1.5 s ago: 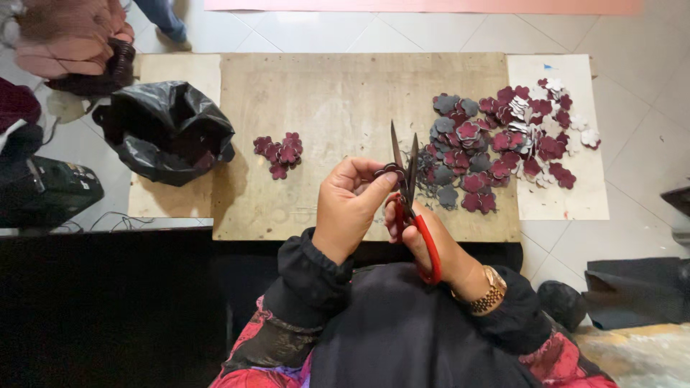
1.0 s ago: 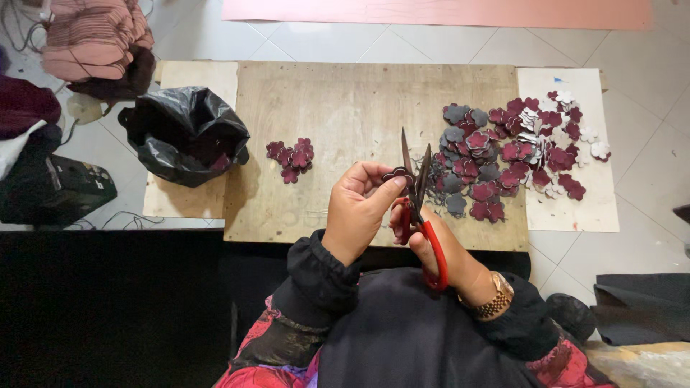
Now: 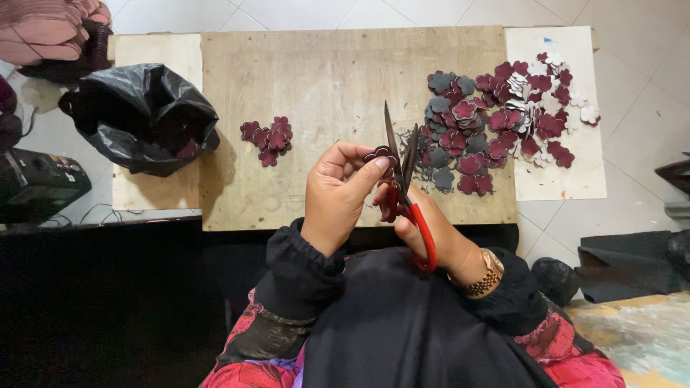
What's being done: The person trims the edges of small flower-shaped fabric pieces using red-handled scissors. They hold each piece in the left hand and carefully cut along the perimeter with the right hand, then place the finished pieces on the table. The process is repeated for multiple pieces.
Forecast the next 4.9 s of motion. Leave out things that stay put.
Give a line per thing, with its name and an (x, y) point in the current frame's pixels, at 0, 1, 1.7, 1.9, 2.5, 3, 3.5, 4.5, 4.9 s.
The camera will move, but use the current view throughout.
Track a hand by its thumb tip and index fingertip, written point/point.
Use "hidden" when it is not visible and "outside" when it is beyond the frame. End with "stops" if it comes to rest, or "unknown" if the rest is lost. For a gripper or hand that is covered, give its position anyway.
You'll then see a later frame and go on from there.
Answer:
red-handled scissors: (405, 192) (401, 191) (401, 190) (398, 190) (393, 192) (391, 195) stops
maroon fabric flower: (381, 160) (384, 163) (376, 159) (373, 157) (363, 153) (362, 158) stops
left hand: (378, 163)/(375, 155) (377, 164)/(370, 162) (370, 160)/(366, 153) (367, 155)/(365, 146) (360, 152)/(345, 134) (357, 161)/(339, 133) (358, 165)/(352, 148) (360, 173)/(344, 143) (356, 165)/(339, 141)
right hand: (401, 227)/(378, 195) (402, 222)/(377, 193) (403, 218)/(387, 210) (400, 218)/(390, 212) (398, 218)/(391, 219) (399, 226)/(388, 221) (393, 225)/(382, 219) (396, 229)/(387, 223) (394, 226)/(389, 228)

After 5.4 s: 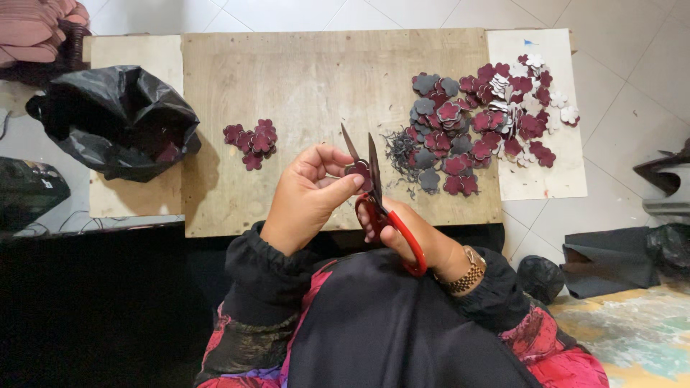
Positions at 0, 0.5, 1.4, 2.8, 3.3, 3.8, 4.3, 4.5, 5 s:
maroon fabric flower: (359, 176) (369, 181) (363, 180) (335, 168) (341, 165) (350, 166) (348, 165) (345, 165) (338, 158)
left hand: (354, 181)/(348, 164) (366, 184)/(361, 180) (357, 179)/(353, 177) (334, 162)/(333, 160) (340, 167)/(341, 152) (349, 167)/(342, 153) (349, 165)/(340, 158) (346, 165)/(339, 158) (340, 165)/(331, 145)
right hand: (387, 232)/(360, 219) (391, 230)/(362, 215) (386, 228)/(375, 221) (373, 217)/(380, 224) (372, 228)/(362, 215) (373, 227)/(364, 208) (378, 220)/(361, 206) (375, 221)/(367, 217) (373, 223)/(373, 224)

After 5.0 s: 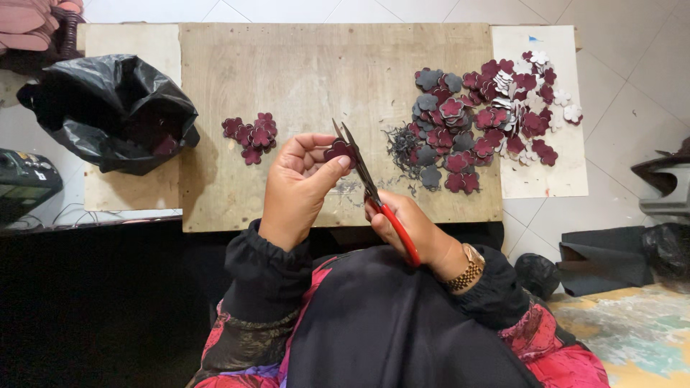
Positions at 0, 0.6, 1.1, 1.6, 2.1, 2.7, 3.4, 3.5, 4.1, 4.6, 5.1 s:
maroon fabric flower: (340, 154) (339, 156) (348, 166) (355, 172) (365, 172) (364, 174) (370, 175) (370, 174) (356, 172) (351, 173) (342, 165)
left hand: (341, 160)/(333, 140) (338, 160)/(320, 136) (346, 172)/(328, 144) (353, 177)/(345, 169) (359, 175)/(361, 168) (360, 177)/(359, 178) (363, 173)/(365, 174) (362, 173)/(362, 173) (350, 168)/(350, 166) (345, 167)/(346, 164) (342, 164)/(347, 152)
right hand: (375, 220)/(373, 221) (374, 219)/(372, 223) (385, 231)/(369, 219) (388, 234)/(356, 207) (392, 229)/(361, 210) (387, 224)/(362, 208) (383, 220)/(368, 211) (385, 221)/(369, 210) (381, 219)/(372, 213) (379, 219)/(375, 219) (383, 218)/(368, 209)

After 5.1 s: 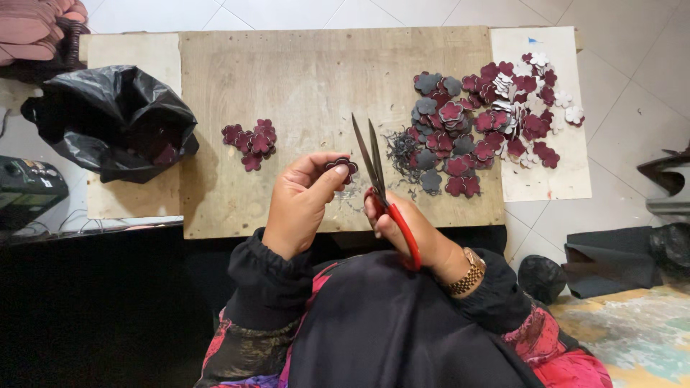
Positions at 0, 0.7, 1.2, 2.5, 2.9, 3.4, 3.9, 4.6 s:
red-handled scissors: (382, 195) (371, 201) (370, 200) (369, 205) (373, 207) (378, 209) (379, 205) (378, 200)
maroon fabric flower: (342, 170) (342, 173) (339, 171) (344, 170) (352, 177) (360, 180) (364, 182) (365, 183)
left hand: (341, 170)/(346, 157) (347, 176)/(334, 151) (342, 172)/(340, 165) (340, 175)/(323, 157) (351, 182)/(333, 163) (354, 185)/(349, 181) (359, 185)/(357, 184) (360, 185)/(357, 186)
right hand: (383, 223)/(368, 214) (375, 232)/(367, 221) (374, 231)/(372, 226) (376, 236)/(368, 229) (381, 239)/(362, 226) (389, 240)/(363, 229) (390, 233)/(364, 222) (384, 231)/(369, 221)

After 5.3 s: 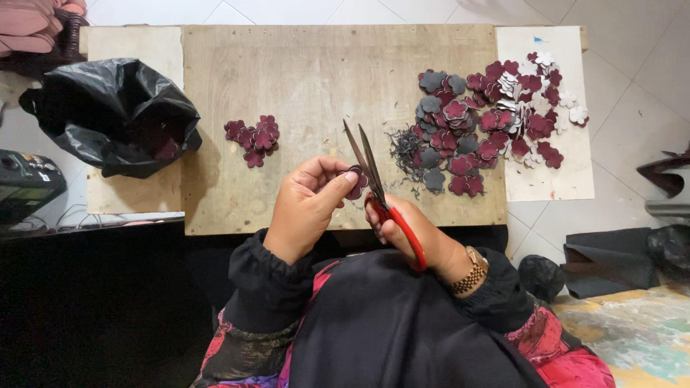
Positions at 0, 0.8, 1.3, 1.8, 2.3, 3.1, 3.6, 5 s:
maroon fabric flower: (355, 182) (351, 184) (341, 177) (333, 169) (343, 170) (343, 167) (341, 164) (356, 183)
left hand: (349, 176)/(352, 172) (347, 177)/(350, 177) (341, 174)/(340, 171) (339, 172)/(335, 166) (344, 173)/(340, 163) (345, 170)/(340, 161) (339, 170)/(333, 160) (351, 185)/(346, 181)
right hand: (387, 228)/(365, 212) (383, 230)/(377, 227) (378, 228)/(377, 228) (372, 223)/(376, 227) (373, 232)/(365, 221) (377, 227)/(373, 225) (376, 229)/(373, 229) (386, 241)/(367, 235)

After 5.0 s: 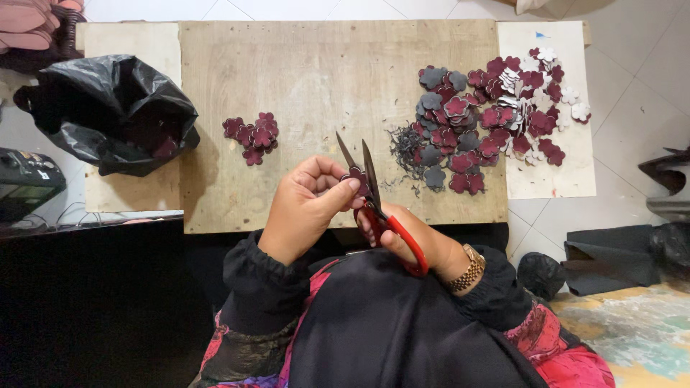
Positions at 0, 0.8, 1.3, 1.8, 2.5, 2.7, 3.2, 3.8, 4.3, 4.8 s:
maroon fabric flower: (356, 181) (364, 182) (367, 178) (360, 176) (351, 173) (347, 170) (336, 166) (339, 164) (342, 167) (339, 173)
left hand: (350, 183)/(346, 179) (362, 185)/(359, 186) (364, 178)/(363, 182) (357, 177)/(356, 174) (346, 173)/(347, 170) (343, 170)/(342, 167) (334, 166)/(333, 162) (336, 170)/(334, 155) (341, 172)/(331, 163) (337, 177)/(326, 171)
right hand: (386, 239)/(367, 233) (388, 231)/(364, 221) (381, 226)/(365, 217) (383, 223)/(368, 218) (380, 220)/(372, 223) (376, 216)/(371, 222) (373, 216)/(370, 225) (374, 232)/(360, 217) (375, 231)/(370, 223) (375, 232)/(376, 231)

